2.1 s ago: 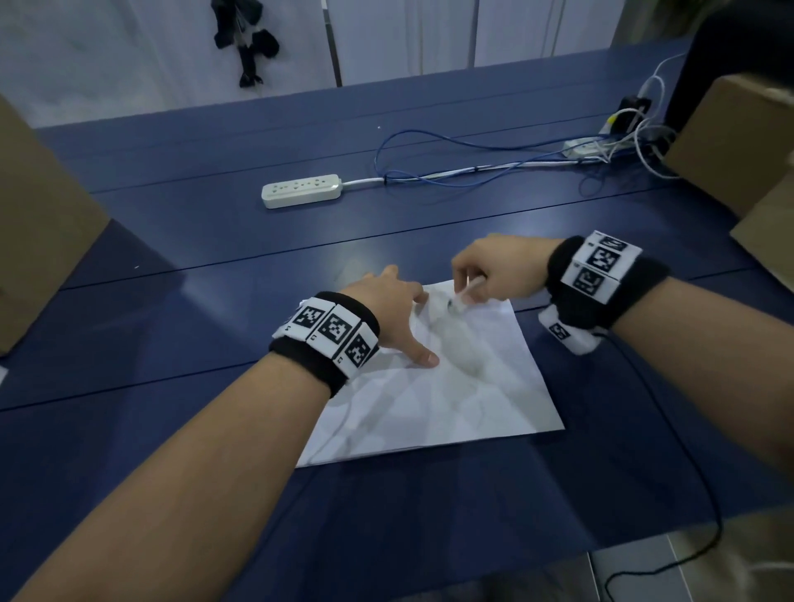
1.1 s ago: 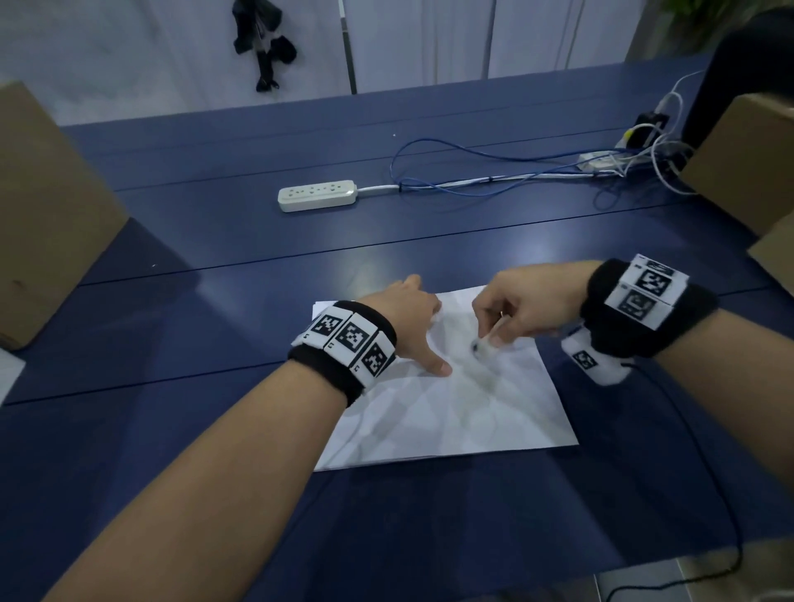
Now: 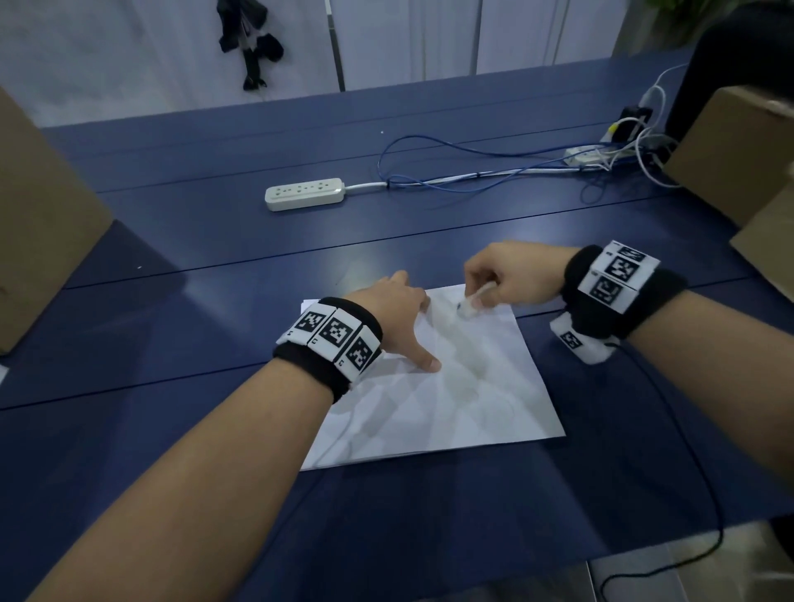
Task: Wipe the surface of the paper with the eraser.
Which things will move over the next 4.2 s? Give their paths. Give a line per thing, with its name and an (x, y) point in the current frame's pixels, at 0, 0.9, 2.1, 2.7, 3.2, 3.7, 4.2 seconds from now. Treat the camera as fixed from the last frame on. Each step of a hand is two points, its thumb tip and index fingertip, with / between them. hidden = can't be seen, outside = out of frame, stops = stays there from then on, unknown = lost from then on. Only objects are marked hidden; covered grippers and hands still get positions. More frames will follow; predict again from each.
small white eraser: (473, 302) (483, 337) (483, 334) (486, 296) (488, 340) (481, 310) (484, 286)
right hand: (469, 310)/(477, 303) (485, 345)/(489, 336) (479, 342)/(487, 332) (484, 306)/(487, 300) (491, 345)/(492, 341) (480, 314)/(486, 306) (474, 297)/(488, 289)

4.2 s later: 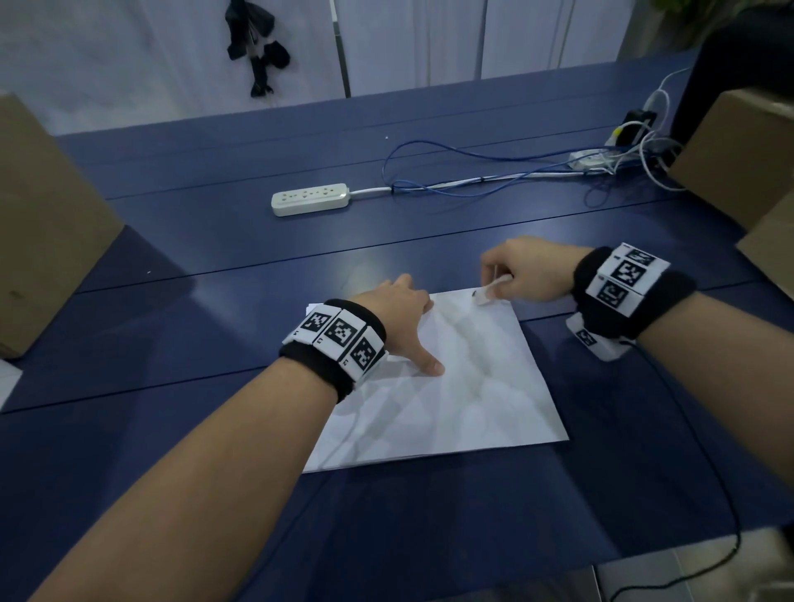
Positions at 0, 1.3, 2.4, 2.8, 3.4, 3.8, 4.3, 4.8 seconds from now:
small white eraser: (488, 290) (490, 333) (466, 389) (438, 361) (446, 433) (446, 419) (447, 361) (449, 397)
left hand: (442, 373)/(422, 308) (439, 373)/(420, 311) (395, 423)/(399, 374) (396, 445)/(391, 377) (397, 446)/(385, 383) (397, 445)/(388, 379) (399, 445)/(395, 375) (403, 444)/(400, 376)
right hand: (478, 301)/(491, 293) (493, 334)/(494, 330) (467, 391)/(465, 382) (433, 365)/(435, 356) (447, 430)/(445, 429) (445, 418)/(443, 409) (445, 366)/(446, 359) (451, 400)/(449, 394)

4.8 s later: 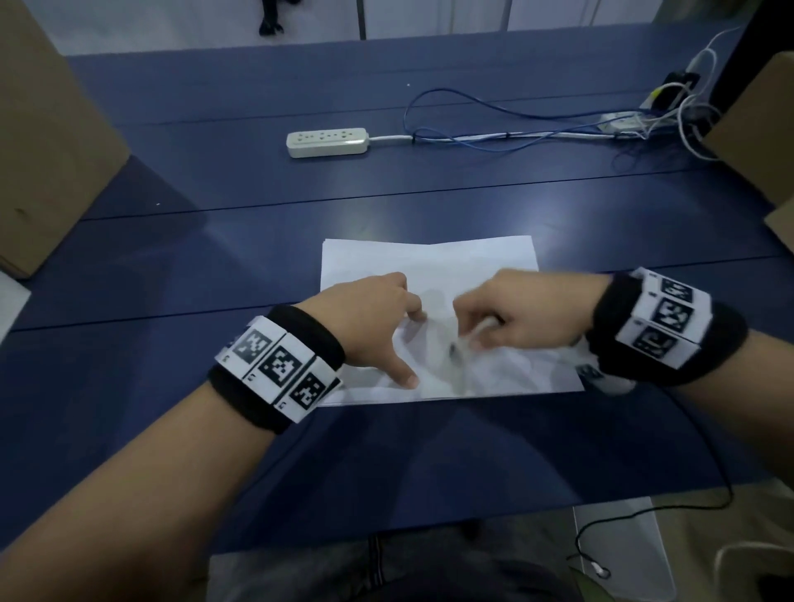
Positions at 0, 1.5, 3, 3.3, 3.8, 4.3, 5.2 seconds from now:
small white eraser: (468, 343) (479, 314) (484, 305) (485, 339) (484, 293) (482, 319) (493, 376)
left hand: (419, 385)/(417, 322) (435, 384)/(440, 315) (435, 383)/(440, 316) (434, 384)/(439, 317) (435, 384)/(439, 316) (436, 383)/(440, 316) (453, 385)/(438, 317)
right hand: (469, 346)/(468, 340) (478, 322)/(482, 318) (480, 309)/(485, 302) (481, 338)/(480, 334) (475, 300)/(485, 293) (482, 328)/(487, 321) (496, 376)/(497, 372)

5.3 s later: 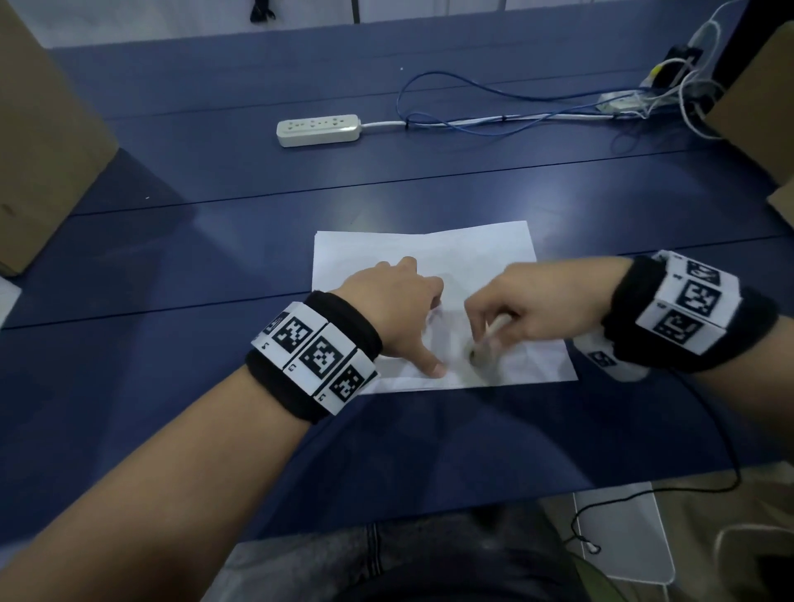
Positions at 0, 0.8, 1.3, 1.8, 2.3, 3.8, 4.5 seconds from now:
small white eraser: (485, 348) (491, 351) (482, 299) (486, 289) (488, 332) (488, 289) (487, 301)
right hand: (484, 345)/(481, 340) (488, 355)/(487, 347) (480, 303)/(481, 296) (483, 294)/(486, 287) (488, 337)/(493, 328) (486, 294)/(486, 291) (487, 303)/(486, 299)

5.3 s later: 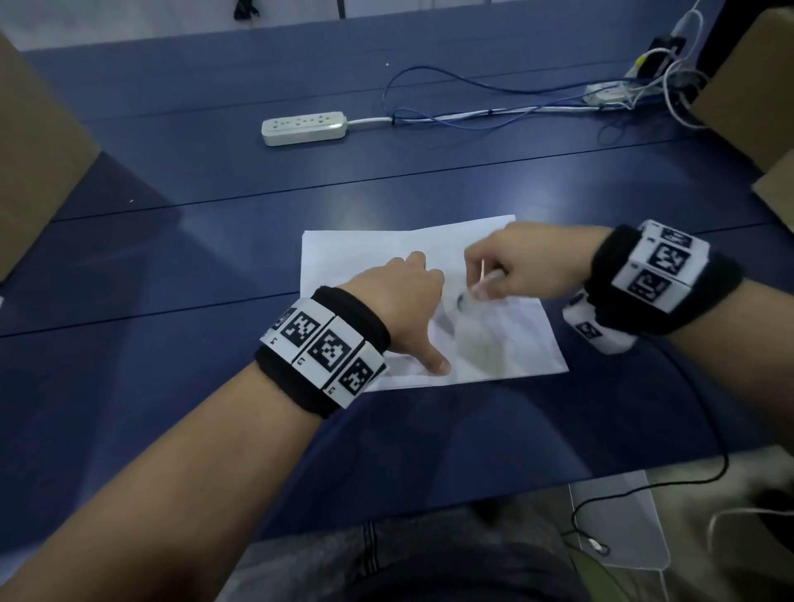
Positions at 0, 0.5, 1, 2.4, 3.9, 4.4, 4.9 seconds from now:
small white eraser: (474, 295) (483, 281) (491, 329) (490, 295) (495, 316) (493, 280) (496, 307)
right hand: (474, 300)/(475, 293) (479, 286)/(484, 282) (490, 336)/(491, 330) (486, 298)/(489, 292) (492, 312)/(496, 307) (486, 285)/(495, 278) (497, 316)/(499, 313)

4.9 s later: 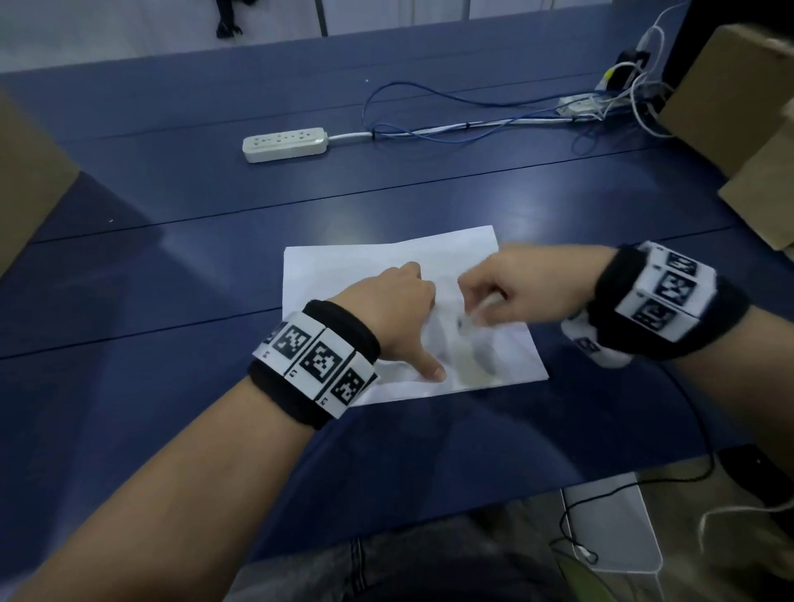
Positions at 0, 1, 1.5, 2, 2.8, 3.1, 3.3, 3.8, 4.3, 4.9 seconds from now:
small white eraser: (475, 317) (484, 339) (485, 292) (491, 352) (500, 365) (489, 316) (490, 335) (492, 291) (501, 328) (500, 311)
left hand: (443, 378)/(419, 320) (456, 378)/(436, 310) (456, 378)/(436, 310) (463, 380)/(443, 307) (464, 381)/(443, 307) (465, 379)/(444, 306) (467, 380)/(443, 306) (468, 379)/(442, 308) (471, 383)/(442, 307) (474, 382)/(442, 309)
right hand: (477, 325)/(478, 323) (482, 335)/(484, 330) (483, 297)/(485, 291) (492, 349)/(493, 345) (500, 366)/(501, 359) (490, 325)/(491, 321) (489, 333)/(488, 328) (489, 295)/(492, 292) (499, 334)/(501, 332) (496, 314)/(498, 309)

